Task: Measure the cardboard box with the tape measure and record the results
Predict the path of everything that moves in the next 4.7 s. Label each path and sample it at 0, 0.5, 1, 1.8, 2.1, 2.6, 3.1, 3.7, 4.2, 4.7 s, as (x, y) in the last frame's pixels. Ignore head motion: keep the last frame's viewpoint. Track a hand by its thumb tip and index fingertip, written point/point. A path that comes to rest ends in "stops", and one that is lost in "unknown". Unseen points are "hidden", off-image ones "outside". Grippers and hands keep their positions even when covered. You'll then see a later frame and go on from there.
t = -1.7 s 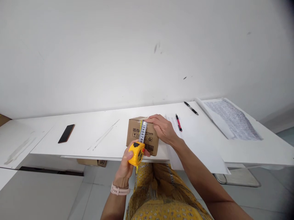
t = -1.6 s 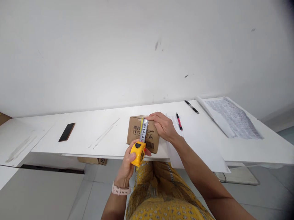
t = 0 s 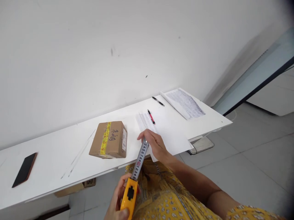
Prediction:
yellow tape measure: (129, 197) (145, 135) (149, 125) (147, 125) (147, 125) (145, 126) hidden hidden hidden hidden
red and black pen: (151, 117) (151, 117) (151, 114) (158, 107) stops
left hand: (127, 210)/(132, 174) (153, 139)/(140, 118) (152, 130)/(149, 118) (149, 131)/(144, 119) (148, 133)/(144, 119) (163, 125)/(157, 119) (161, 129)/(154, 117) stops
right hand: (145, 134)/(136, 141) (173, 128)/(169, 123) (152, 114)/(153, 112) (153, 104)/(151, 108) (152, 107)/(154, 109) (154, 109)/(156, 110) stops

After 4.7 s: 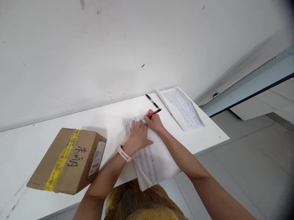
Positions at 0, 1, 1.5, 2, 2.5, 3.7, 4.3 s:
yellow tape measure: hidden hidden hidden hidden (140, 137) outside outside
red and black pen: (153, 113) (155, 112) (155, 112) (155, 112) (150, 119) (139, 133) (139, 133)
left hand: (153, 142)/(146, 124) (153, 142)/(146, 124) (153, 142)/(146, 124) (153, 142)/(146, 125) (144, 144)/(141, 126) outside outside
right hand: (145, 117)/(148, 118) (146, 117)/(149, 118) (146, 116)/(150, 118) (146, 117)/(149, 118) (147, 117)/(143, 113) outside outside

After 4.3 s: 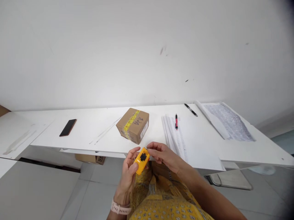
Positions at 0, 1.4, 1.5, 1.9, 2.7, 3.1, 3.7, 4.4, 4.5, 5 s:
yellow tape measure: (142, 161) (113, 139) (113, 139) (116, 140) (114, 151) (100, 129) (105, 129) (106, 129) (106, 128) (110, 157)
left hand: (137, 162)/(140, 148) (110, 132)/(120, 133) (111, 132)/(120, 133) (114, 133)/(121, 135) (111, 143)/(120, 138) (99, 122)/(107, 124) (106, 123)/(114, 124) (108, 122)/(115, 123) (108, 122)/(115, 124) (107, 163)/(122, 147)
right hand: (147, 150)/(147, 152) (138, 112)/(137, 112) (138, 112)/(137, 112) (137, 111)/(136, 112) (133, 107)/(133, 110) (139, 132)/(140, 132) (137, 131)/(139, 133) (138, 132)/(138, 131) (137, 132)/(138, 132) (141, 138)/(142, 139)

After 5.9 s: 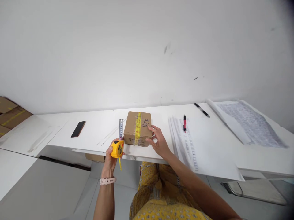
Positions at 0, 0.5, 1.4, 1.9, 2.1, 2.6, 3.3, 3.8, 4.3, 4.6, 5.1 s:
small cardboard box with yellow tape: (138, 128) (133, 123) (132, 120) stops
yellow tape measure: (117, 149) (114, 139) (129, 134) (135, 140) (134, 140) (133, 142) (153, 174) (164, 147) (185, 119) (178, 122) (176, 121)
red and black pen: (185, 123) (185, 123) (185, 123) (185, 123) (185, 123) (185, 123) (185, 123) (185, 123) (187, 115) (194, 113) (205, 114)
left hand: (113, 146)/(119, 140) (110, 137)/(114, 132) (126, 132)/(131, 128) (133, 138)/(135, 132) (133, 138)/(134, 132) (130, 141)/(133, 135) (150, 175)/(153, 161) (167, 148)/(158, 129) (188, 124)/(188, 115) (178, 128)/(178, 116) (206, 144)/(200, 128)
right hand: (147, 138)/(147, 128) (137, 116)/(137, 117) (136, 110)/(127, 109) (136, 107)/(128, 107) (136, 107)/(128, 108) (137, 108)/(128, 106) (171, 134)/(165, 131) (196, 137)/(192, 136) (186, 117)/(188, 114) (193, 112)/(190, 109) (199, 107)/(194, 110)

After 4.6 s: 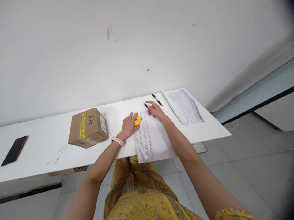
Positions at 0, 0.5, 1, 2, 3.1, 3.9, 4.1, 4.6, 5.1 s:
red and black pen: (148, 109) (156, 109) (156, 107) stops
left hand: (138, 125)/(137, 114) (159, 135)/(154, 121) (158, 132)/(155, 119) (159, 132)/(155, 119) unknown
right hand: (148, 108)/(146, 105) (150, 103)/(148, 106) (147, 108)/(149, 110) (147, 110)/(150, 112) stops

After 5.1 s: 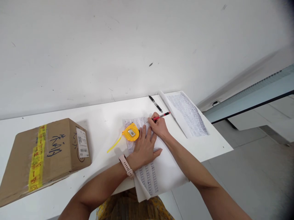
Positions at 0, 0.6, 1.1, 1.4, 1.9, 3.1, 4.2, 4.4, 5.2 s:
yellow tape measure: (131, 133) (131, 133) (131, 133) (131, 133) (131, 133) (128, 131) outside outside outside
red and black pen: (160, 116) (164, 115) (161, 116) (160, 116) (160, 117) (151, 125) (159, 167) stops
left hand: (162, 149)/(156, 131) (162, 149)/(155, 132) (162, 149)/(156, 132) (161, 149)/(156, 132) (162, 149)/(155, 132) (149, 138)/(148, 131) unknown
right hand: (148, 119)/(153, 123) (151, 116)/(155, 119) (148, 118)/(153, 121) (148, 118)/(153, 121) (148, 118)/(153, 121) (155, 119)/(145, 114) outside outside (38, 142)/(43, 145)

